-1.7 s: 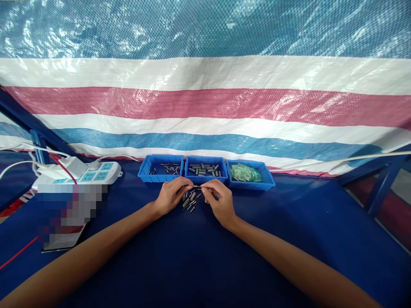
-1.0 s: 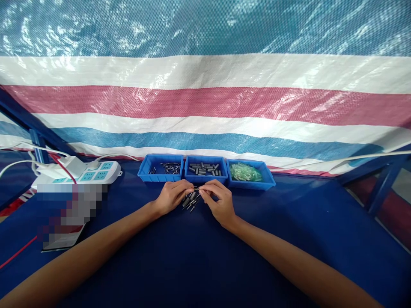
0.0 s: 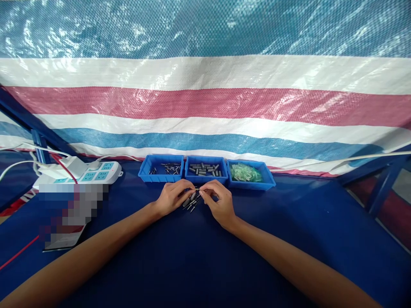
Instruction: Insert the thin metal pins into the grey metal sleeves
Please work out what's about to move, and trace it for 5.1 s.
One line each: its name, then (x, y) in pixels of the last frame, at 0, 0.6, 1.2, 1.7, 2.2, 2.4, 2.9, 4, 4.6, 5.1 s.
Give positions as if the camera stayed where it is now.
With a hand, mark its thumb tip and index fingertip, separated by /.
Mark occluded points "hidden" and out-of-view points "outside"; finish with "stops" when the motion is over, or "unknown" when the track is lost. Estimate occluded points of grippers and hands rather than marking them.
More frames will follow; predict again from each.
left hand: (193, 192)/(193, 189) (193, 193)/(194, 189) (194, 196)/(196, 192) (192, 192)/(193, 191) (188, 188)/(194, 185) (189, 191)/(197, 183) (191, 193)/(194, 185) (192, 192)/(195, 185) (191, 191)/(197, 181) (191, 190)/(193, 184)
right hand: (202, 192)/(200, 191) (203, 190)/(201, 193) (201, 190)/(203, 204) (202, 190)/(200, 196) (198, 192)/(207, 205) (200, 191)/(204, 202) (196, 198)/(194, 198) (196, 200)/(202, 210) (201, 191)/(202, 195) (201, 190)/(203, 201)

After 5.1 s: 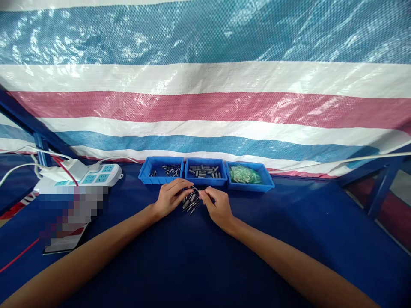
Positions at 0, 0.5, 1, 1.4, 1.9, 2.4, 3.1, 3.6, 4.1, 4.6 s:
grey metal sleeve: (192, 197) (192, 197) (192, 197) (192, 197) (192, 197) (192, 197) (192, 197) (192, 197) (191, 197) (199, 187)
left hand: (191, 191)/(193, 185) (192, 194)/(192, 193) (189, 194)/(192, 192) (187, 189)/(193, 186) (190, 195)/(195, 190) (192, 197)/(197, 194) (169, 161)/(170, 165) (186, 182)/(186, 181) (189, 185)/(188, 187) (194, 192)/(198, 185)
right hand: (201, 191)/(202, 202) (202, 192)/(199, 197) (197, 195)/(198, 203) (200, 194)/(201, 203) (198, 198)/(194, 200) (201, 194)/(203, 207) (199, 193)/(205, 208) (192, 200)/(194, 193) (193, 200)/(193, 196) (202, 189)/(201, 186)

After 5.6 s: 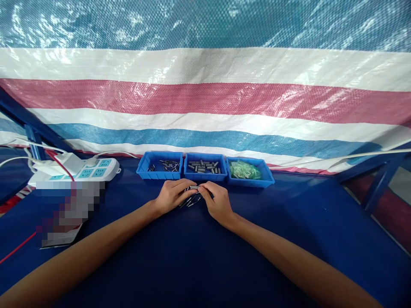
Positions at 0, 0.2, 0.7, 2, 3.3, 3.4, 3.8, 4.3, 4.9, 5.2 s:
grey metal sleeve: (194, 187) (193, 188) (192, 186) (194, 189) (193, 184) (193, 185) (195, 189) (179, 173) hidden hidden
left hand: (195, 192)/(197, 186) (195, 193)/(197, 187) (193, 189)/(192, 184) (188, 190)/(192, 183) (188, 186)/(195, 180) (188, 187)/(193, 181) (195, 194)/(196, 186) (180, 176)/(184, 171) (184, 173)/(187, 171) (187, 182)/(191, 180)
right hand: (201, 187)/(197, 190) (201, 187)/(196, 193) (203, 184)/(201, 193) (196, 193)/(193, 190) (203, 184)/(202, 192) (200, 188)/(197, 188) (202, 187)/(198, 196) (204, 185)/(203, 197) (206, 196)/(201, 195) (204, 193)/(202, 196)

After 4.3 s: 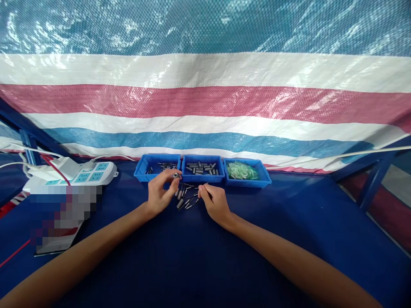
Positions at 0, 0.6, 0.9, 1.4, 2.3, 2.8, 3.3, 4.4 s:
thin metal pin: hidden (199, 199) (198, 195) (196, 188) (194, 187) (192, 191) (192, 192) (195, 185)
left hand: (178, 179)/(182, 173) (181, 176)/(185, 173) (185, 184)/(189, 182) (191, 192)/(195, 190) (184, 187)/(192, 182) (187, 191)/(189, 184) (189, 193)/(185, 198) (187, 189)/(195, 181)
right hand: (201, 187)/(201, 199) (204, 198)/(199, 197) (202, 195)/(200, 198) (202, 187)/(198, 188) (199, 190)/(196, 193) (195, 197)/(193, 201) (197, 193)/(194, 196) (202, 190)/(200, 195)

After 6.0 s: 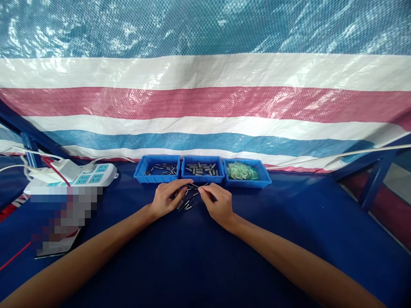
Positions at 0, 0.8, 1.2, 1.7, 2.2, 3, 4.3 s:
left hand: (186, 190)/(192, 182) (186, 189)/(191, 182) (189, 191)/(192, 187) (185, 190)/(184, 191) (185, 190)/(190, 186) (190, 194)/(190, 188) (183, 189)/(192, 182)
right hand: (203, 189)/(199, 192) (202, 190)/(197, 191) (199, 192)/(194, 190) (199, 191)/(193, 189) (200, 190)/(194, 186) (199, 193)/(195, 196) (199, 191)/(196, 190)

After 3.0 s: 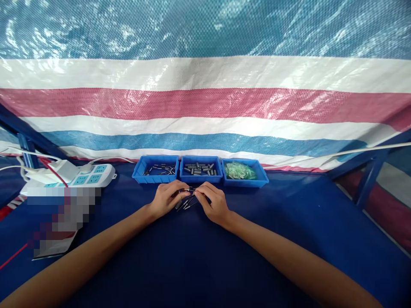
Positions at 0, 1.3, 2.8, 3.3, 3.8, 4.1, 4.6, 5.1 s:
thin metal pin: hidden hidden (187, 207) (187, 208) (193, 191) (195, 191) (190, 197) (190, 196)
left hand: (188, 194)/(188, 189) (182, 190)/(191, 183) (179, 187)/(186, 183) (161, 156)/(167, 149) (188, 192)/(191, 188) (190, 196)/(191, 195) (184, 190)/(178, 200) (186, 194)/(179, 203)
right hand: (198, 194)/(193, 197) (197, 191)/(194, 191) (194, 197)/(194, 202) (191, 205)/(191, 207) (199, 190)/(195, 194) (199, 189)/(194, 184) (197, 194)/(196, 178) (196, 196)/(192, 184)

